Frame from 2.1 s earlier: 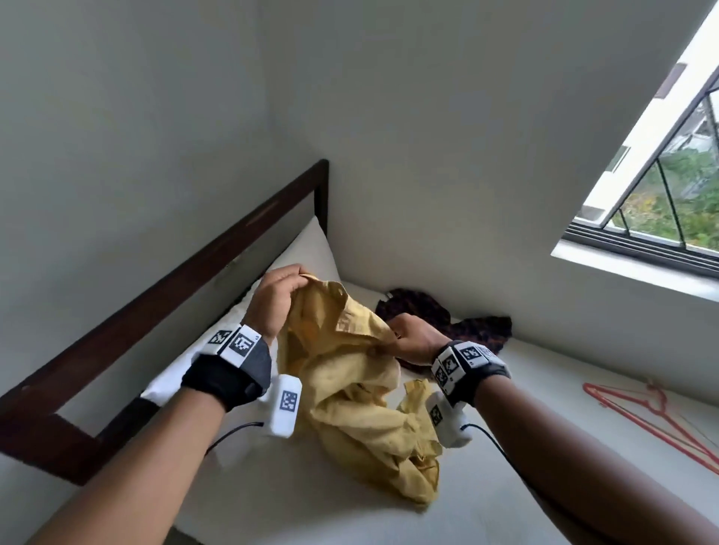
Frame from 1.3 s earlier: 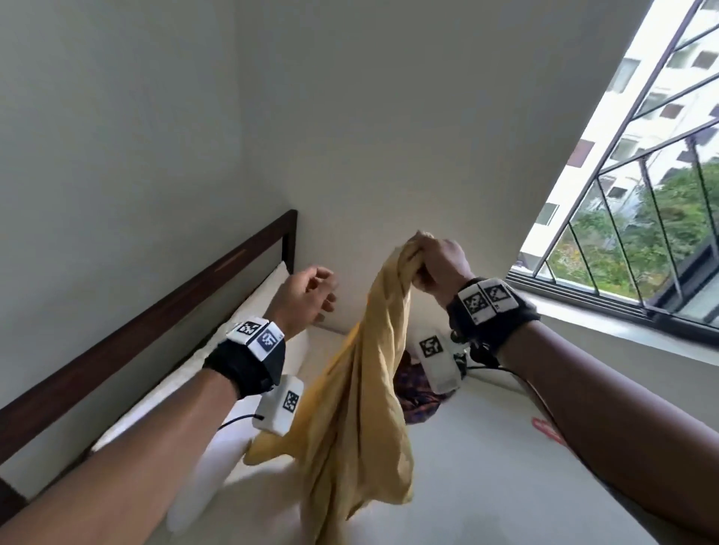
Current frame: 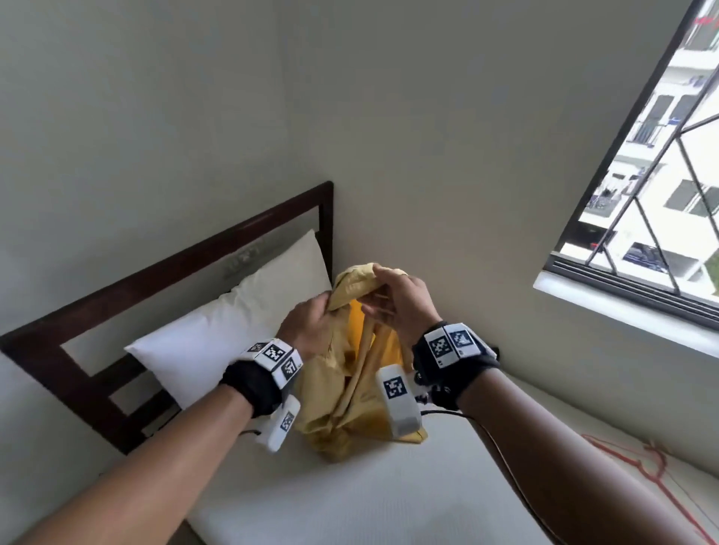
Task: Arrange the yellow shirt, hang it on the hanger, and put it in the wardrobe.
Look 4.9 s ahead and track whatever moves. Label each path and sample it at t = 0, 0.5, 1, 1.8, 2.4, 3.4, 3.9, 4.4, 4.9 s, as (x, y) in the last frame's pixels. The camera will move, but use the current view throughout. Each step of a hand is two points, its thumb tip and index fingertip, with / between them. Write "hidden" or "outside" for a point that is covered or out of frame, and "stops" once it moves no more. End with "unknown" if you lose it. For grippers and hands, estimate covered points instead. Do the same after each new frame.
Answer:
yellow button-up shirt: (354, 365) (327, 390) (312, 382) (250, 411) (329, 430) outside outside outside (395, 505)
left hand: (339, 303)/(342, 304) (308, 330)/(322, 321) (267, 351)/(275, 348) (171, 407)/(168, 415) (222, 455)/(226, 463) outside outside outside/(404, 544) (368, 518)/(339, 511)
right hand: (372, 267)/(368, 278) (340, 364)/(343, 358) (330, 341)/(334, 344) (246, 355)/(250, 357) (308, 385)/(299, 383) (466, 525)/(455, 531) outside outside (349, 437)/(337, 443)

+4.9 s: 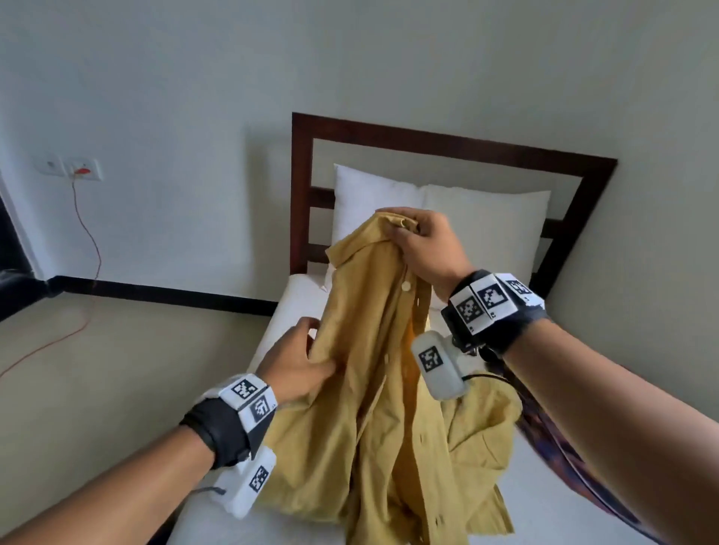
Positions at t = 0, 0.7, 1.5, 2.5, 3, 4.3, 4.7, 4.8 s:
yellow button-up shirt: (376, 393) (441, 180) (420, 268) (384, 403) (379, 405) (388, 406) stops
left hand: (340, 360)/(327, 330) outside/(279, 19) outside/(149, 4) (324, 441)/(334, 441) (287, 493)/(305, 466) (270, 452)/(273, 457) (219, 415)/(217, 422) (223, 409)/(223, 417)
right hand: (389, 228)/(373, 219) outside outside (378, 448)/(365, 424) (366, 489)/(338, 462) (431, 448)/(433, 455) (385, 494)/(391, 500) (367, 535)/(365, 502)

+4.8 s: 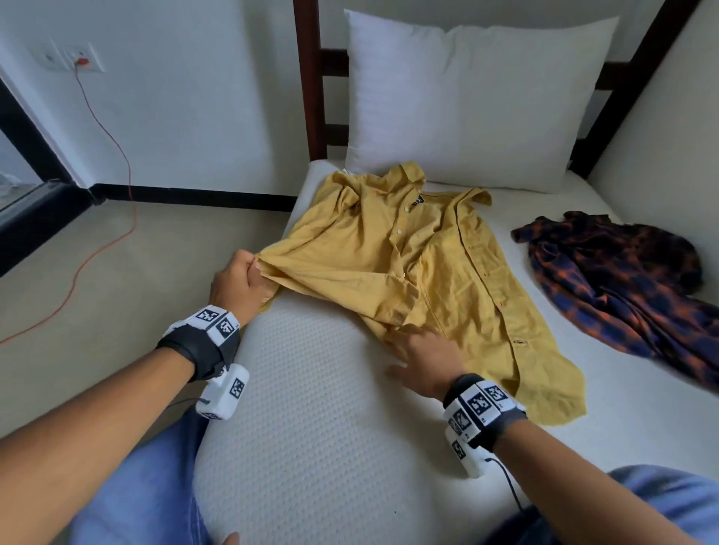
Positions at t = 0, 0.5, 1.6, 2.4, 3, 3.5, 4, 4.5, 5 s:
yellow button-up shirt: (407, 265) (390, 276) (398, 284) (392, 311) (395, 298) (384, 316) (389, 323) (395, 327) (393, 329)
left hand: (256, 264)/(258, 271) (209, 224)/(211, 227) (327, 352)/(308, 364) (296, 407)/(275, 415) (272, 373)/(283, 343) (245, 365)/(273, 358) (225, 406)/(240, 410) (284, 434)/(293, 411) (262, 443)/(270, 444)
right hand: (390, 361)/(388, 340) (464, 305)/(450, 307) (398, 369)/(396, 365) (462, 400)/(454, 404) (371, 345)/(335, 319) (421, 361)/(389, 350) (428, 393)/(391, 384) (423, 427)/(408, 421) (421, 418)/(386, 405)

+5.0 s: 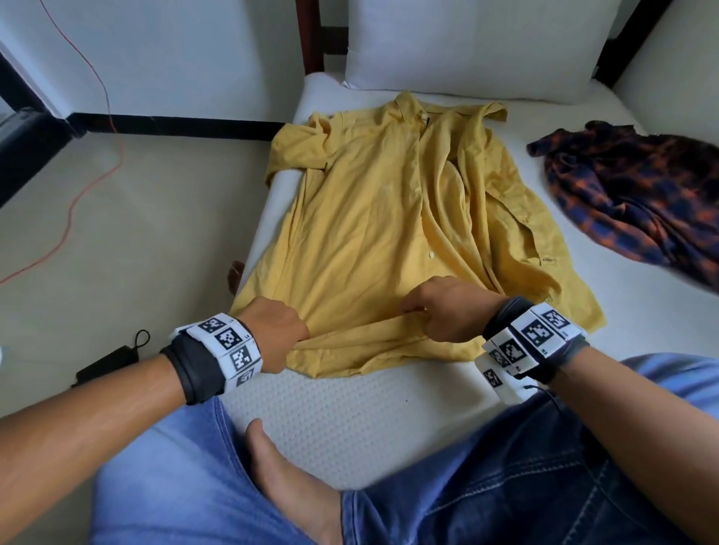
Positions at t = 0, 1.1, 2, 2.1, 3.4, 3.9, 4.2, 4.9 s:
yellow button-up shirt: (404, 236) (414, 240) (432, 239) (427, 237) (419, 213) (417, 229) (413, 213) (436, 204)
left hand: (277, 347)/(285, 349) (476, 354)/(485, 319) (555, 371)/(546, 368) (542, 385)/(527, 381) (506, 274)/(495, 216) (458, 206)/(457, 196) (441, 158)/(438, 143) (451, 102)/(445, 90)
right hand: (433, 320)/(397, 312) (533, 252)/(557, 234) outside/(678, 114) (640, 153)/(597, 135) (685, 168)/(680, 170) (668, 163)/(676, 157) (523, 157)/(534, 147) (552, 122)/(552, 123)

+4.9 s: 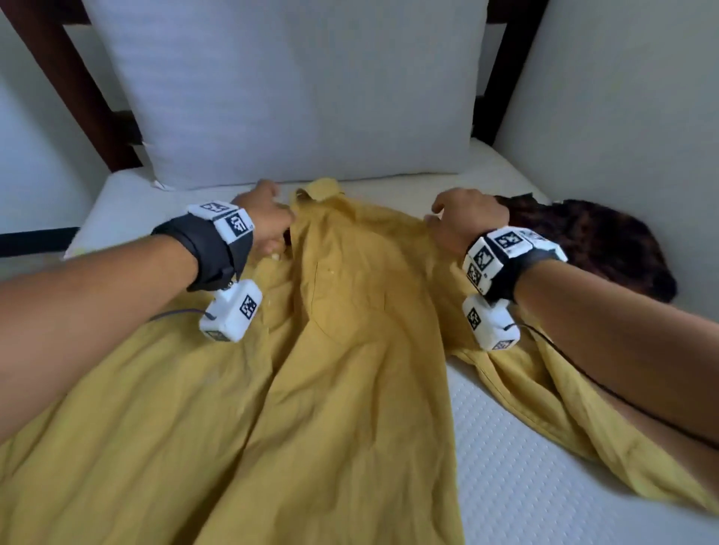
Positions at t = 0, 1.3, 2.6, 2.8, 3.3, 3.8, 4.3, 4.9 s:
yellow button-up shirt: (303, 360) outside outside outside outside outside outside outside
left hand: (291, 210)/(282, 191) outside outside outside outside outside outside outside
right hand: (437, 217)/(438, 215) outside outside outside outside outside outside outside

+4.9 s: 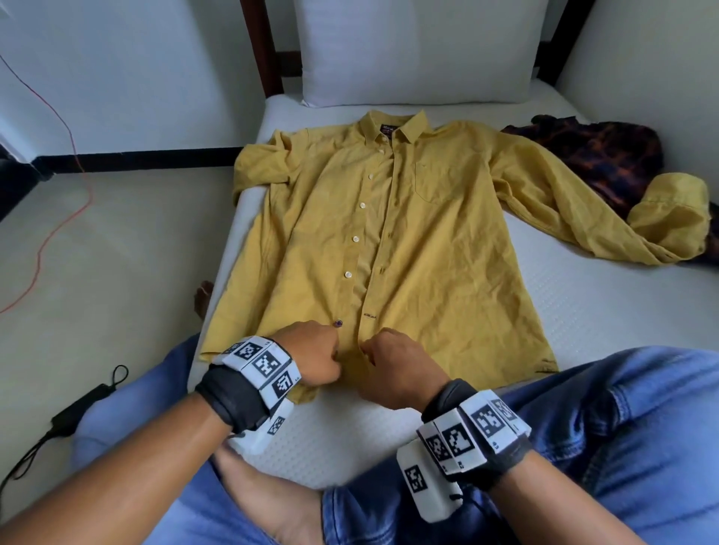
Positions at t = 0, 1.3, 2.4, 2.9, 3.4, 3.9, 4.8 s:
yellow button-up shirt: (380, 242) (377, 250) (367, 250) (372, 249) stops
left hand: (334, 364)/(324, 363) (359, 318)/(363, 320) (374, 316)/(376, 313) (368, 313)/(372, 308) (371, 311)/(374, 310) (373, 311)/(374, 305) (371, 310)/(376, 311)
right hand: (359, 373)/(373, 373) (387, 322)/(389, 333) (383, 321)/(379, 338) (374, 311)/(380, 316) (367, 316)/(381, 319) (369, 315)/(380, 319) (371, 309)/(379, 319)

